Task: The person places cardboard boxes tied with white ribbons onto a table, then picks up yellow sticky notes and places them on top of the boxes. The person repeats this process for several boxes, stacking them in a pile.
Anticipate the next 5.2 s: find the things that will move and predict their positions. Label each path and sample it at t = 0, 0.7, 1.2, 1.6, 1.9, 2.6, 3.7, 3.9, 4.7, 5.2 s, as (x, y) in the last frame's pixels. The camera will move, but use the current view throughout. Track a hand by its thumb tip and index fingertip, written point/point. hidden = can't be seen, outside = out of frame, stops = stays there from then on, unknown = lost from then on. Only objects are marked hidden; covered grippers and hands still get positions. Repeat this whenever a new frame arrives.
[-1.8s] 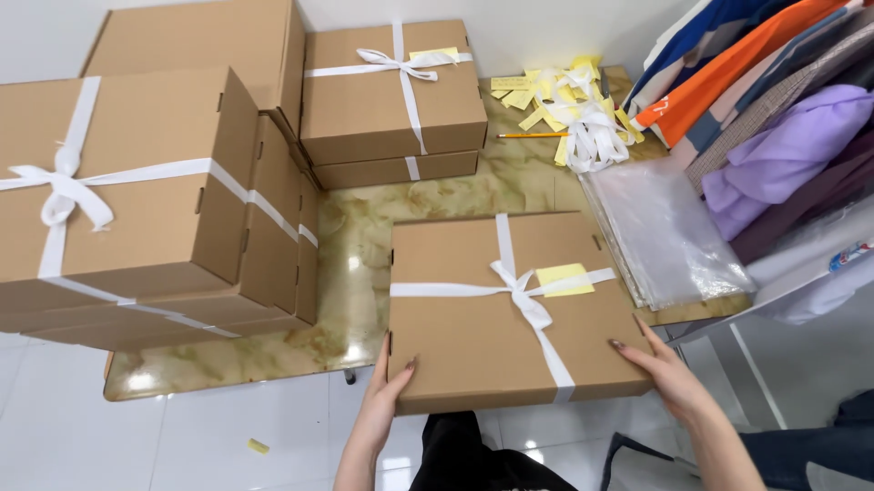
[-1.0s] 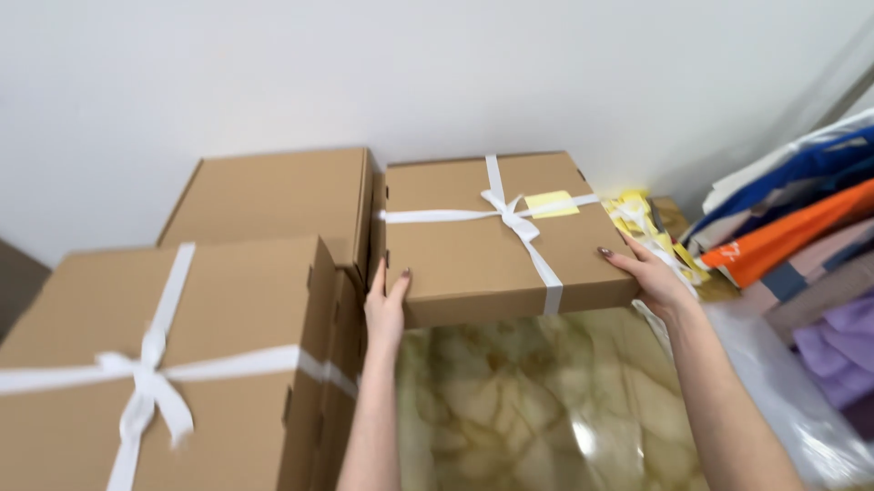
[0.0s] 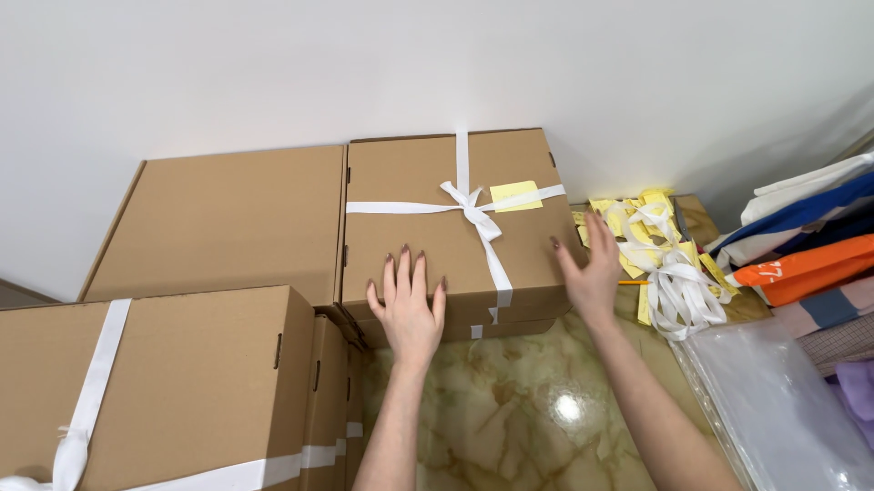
cardboard box with white ribbon: (143, 402) (143, 402) (143, 402) (143, 402) (143, 402) (143, 402) (147, 465) outside outside outside
left hand: (443, 281)/(423, 255) (458, 292)/(431, 264) outside/(445, 455) outside outside outside outside outside outside outside
right hand: (559, 239)/(587, 211) (521, 294)/(534, 256) outside/(539, 453) outside outside outside outside outside outside outside

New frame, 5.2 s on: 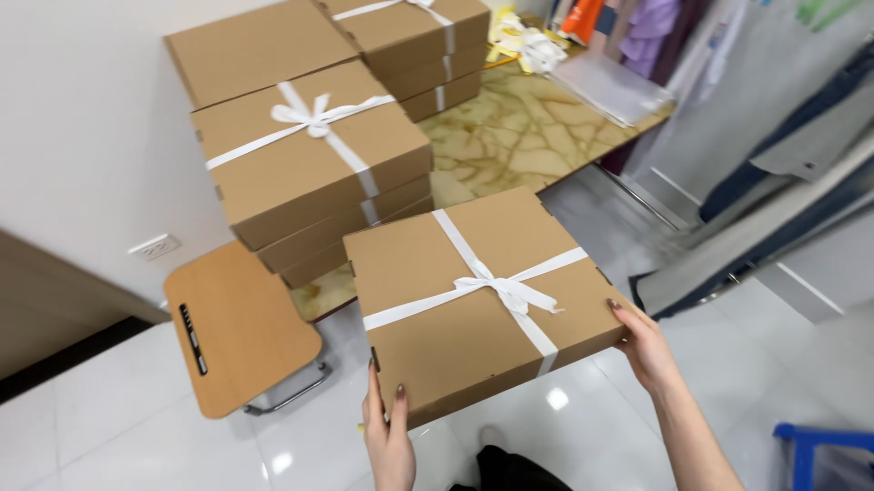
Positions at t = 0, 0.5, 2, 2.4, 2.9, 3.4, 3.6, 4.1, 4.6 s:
cardboard box with white ribbon: (489, 300) (569, 240) (516, 128) stops
square yellow sticky note: hidden hidden hidden hidden hidden hidden hidden (511, 133) (492, 167)
left hand: (397, 390)/(370, 364) (509, 283)/(480, 270) (499, 120)/(470, 119) (500, 101)/(478, 93) (499, 107)/(476, 98) (498, 99)/(478, 92) (498, 101)/(480, 94) (515, 87)/(518, 95) (506, 104)/(508, 110)
right hand: (616, 309)/(606, 298) (689, 251)/(679, 245) (571, 59)/(566, 61) (503, 36)/(503, 42) (486, 49)/(491, 52) (533, 53)/(533, 59) (547, 47)/(548, 52) (537, 75)/(536, 77) (527, 84)/(520, 76)

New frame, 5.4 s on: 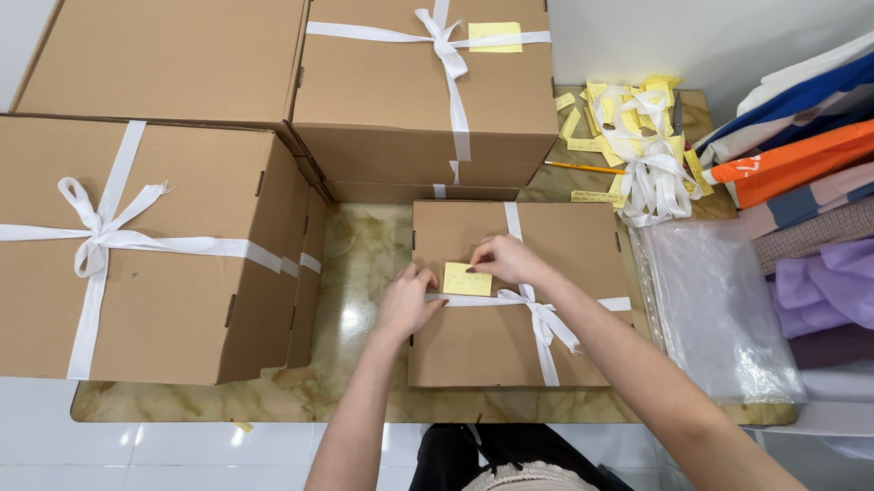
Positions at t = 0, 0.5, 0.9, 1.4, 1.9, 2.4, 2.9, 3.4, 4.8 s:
cardboard box with white ribbon: (522, 293) (522, 293) (522, 293) (522, 293) (518, 300) (514, 335) (531, 425) (554, 432) (442, 16)
square yellow sticky note: (467, 280) (464, 292) (464, 292) outside stops
left hand: (440, 306)/(432, 291) (439, 302)/(433, 293) (440, 302)/(433, 293) (425, 305)/(399, 287) (423, 355)/(403, 333) (417, 400)/(398, 370) outside/(405, 483) outside (303, 38)/(282, 35)
right hand: (474, 270)/(473, 269) (470, 284)/(467, 284) (471, 287)/(470, 279) (524, 256)/(526, 234) (616, 349)/(614, 346) (615, 397)/(612, 386) outside/(638, 479) outside (560, 46)/(582, 46)

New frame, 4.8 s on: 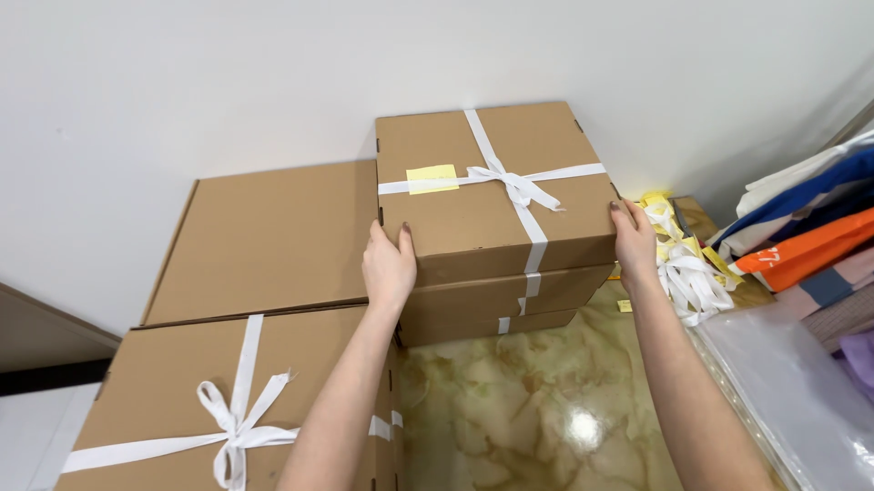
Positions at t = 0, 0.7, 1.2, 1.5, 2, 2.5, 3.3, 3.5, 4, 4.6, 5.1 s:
cardboard box with white ribbon: (232, 416) (232, 416) (232, 416) (232, 416) (232, 416) (232, 416) outside outside outside outside outside
left hand: (402, 227)/(377, 224) (418, 229)/(406, 208) (465, 363)/(430, 316) (470, 488)/(448, 428) outside outside outside outside outside outside outside
right hand: (608, 204)/(620, 199) (574, 215)/(585, 195) (558, 327)/(576, 292) (549, 413)/(573, 379) outside outside outside outside outside outside outside

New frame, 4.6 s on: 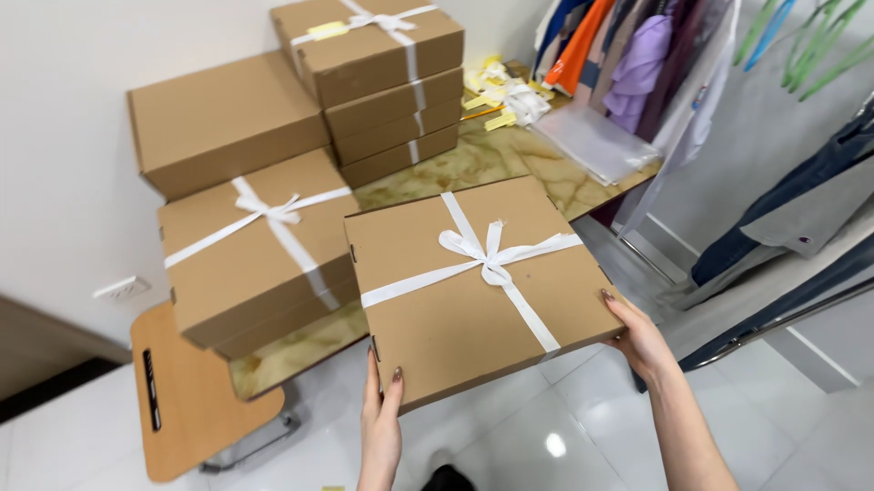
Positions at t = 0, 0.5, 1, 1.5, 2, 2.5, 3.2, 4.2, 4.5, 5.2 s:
cardboard box with white ribbon: (481, 286) (514, 236) (485, 202) (478, 185) stops
narrow yellow sticky note: hidden hidden hidden hidden hidden hidden (486, 97) (497, 140) stops
left hand: (397, 375)/(372, 352) (455, 267)/(431, 265) (455, 224)/(435, 228) (464, 199)/(441, 215) (461, 157)/(442, 148) (460, 151)/(441, 140) (458, 149)/(440, 140) (491, 145)/(491, 152) (492, 143)/(493, 151) (501, 162)/(491, 158)
right hand: (608, 296)/(598, 290) (616, 234)/(610, 233) (572, 183)/(568, 186) (546, 144)/(548, 147) (514, 113)/(514, 116) (476, 118)/(471, 109) (482, 89)/(487, 89) (502, 116)/(490, 106) (502, 132)/(500, 132) (504, 137)/(500, 138)

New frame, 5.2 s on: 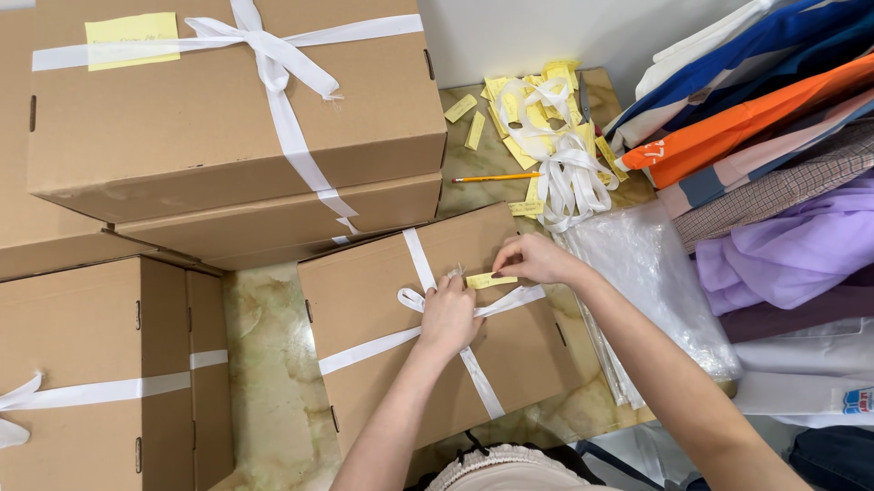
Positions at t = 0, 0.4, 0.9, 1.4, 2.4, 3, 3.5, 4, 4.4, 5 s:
narrow yellow sticky note: (492, 280) (490, 288) (498, 299) (496, 304) (499, 307) (490, 305) (485, 305) (493, 307) stops
left hand: (480, 318)/(469, 300) (477, 322)/(470, 315) (479, 317)/(474, 315) (479, 319)/(473, 305) (473, 303)/(470, 308) (467, 310)/(464, 308) (471, 326)/(462, 322) (466, 322)/(461, 321) (468, 321)/(462, 319) (471, 319)/(471, 308)
right hand: (502, 275)/(496, 274) (499, 285)/(491, 284) (502, 297)/(496, 296) (499, 299)/(498, 296) (499, 305)/(500, 297) (497, 299)/(495, 299) (495, 299)/(498, 299) (494, 298)/(496, 298) (492, 299)/(494, 299) (491, 300)/(487, 296)

